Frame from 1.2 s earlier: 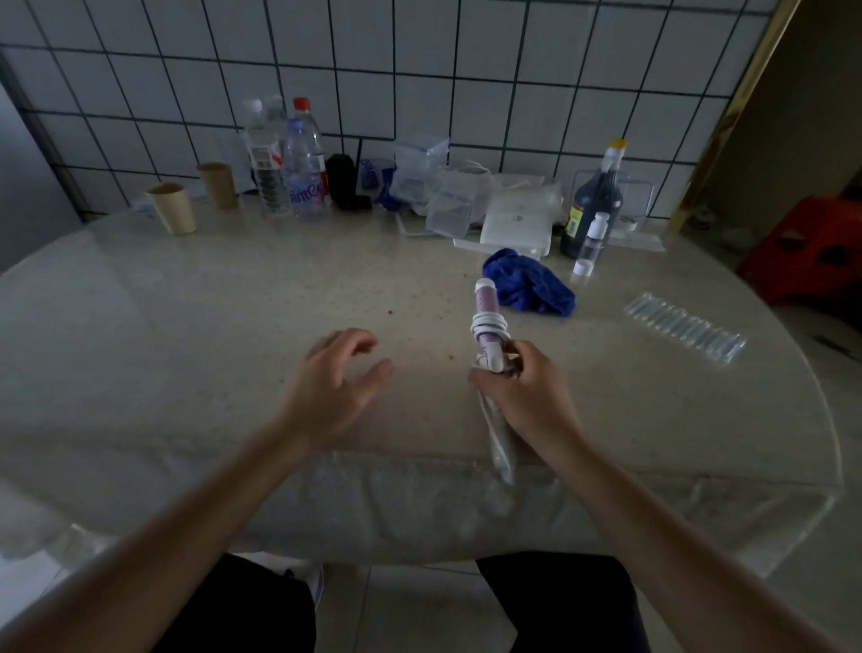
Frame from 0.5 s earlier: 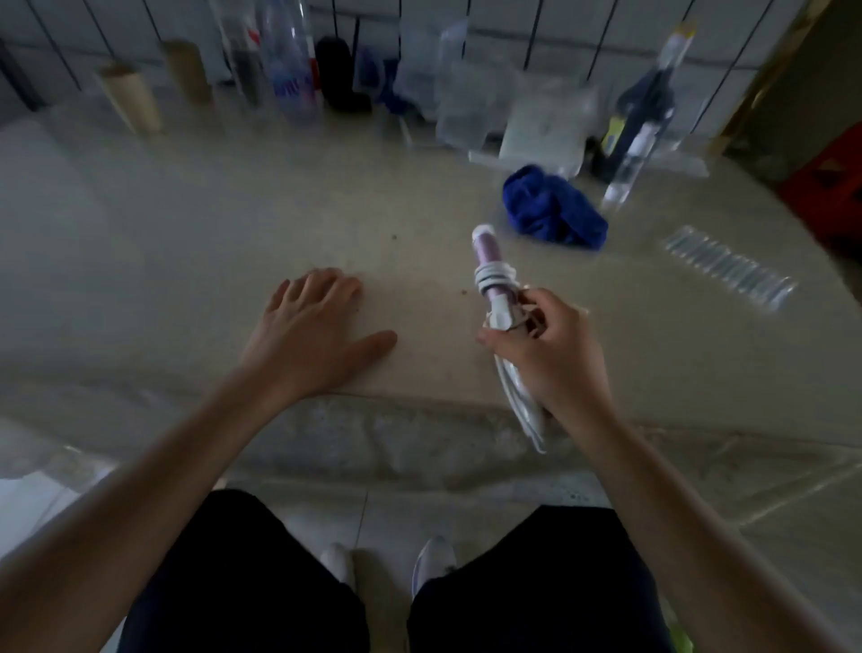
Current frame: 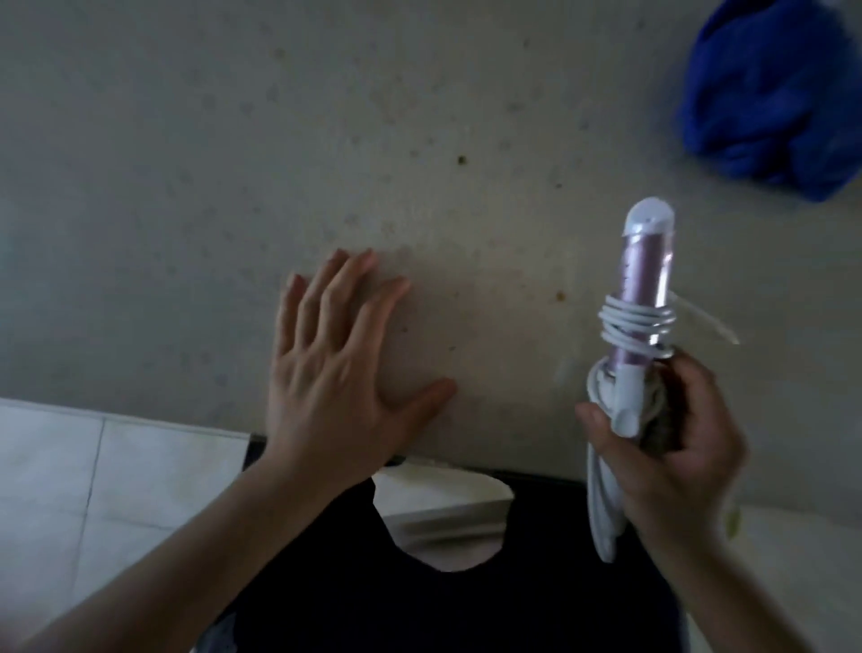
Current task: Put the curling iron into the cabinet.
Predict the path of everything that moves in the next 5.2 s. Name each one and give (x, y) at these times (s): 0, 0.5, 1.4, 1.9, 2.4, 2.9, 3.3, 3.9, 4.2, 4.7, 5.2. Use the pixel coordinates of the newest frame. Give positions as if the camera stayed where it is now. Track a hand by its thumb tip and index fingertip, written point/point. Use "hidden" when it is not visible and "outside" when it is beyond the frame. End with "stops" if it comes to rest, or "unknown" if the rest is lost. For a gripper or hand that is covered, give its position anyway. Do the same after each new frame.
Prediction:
pink and white curling iron: (630, 377) (637, 397) hidden hidden hidden hidden hidden hidden hidden hidden outside
left hand: (447, 377)/(390, 285) (441, 393)/(395, 272) unknown
right hand: (586, 407)/(640, 350) (604, 414)/(632, 375) unknown

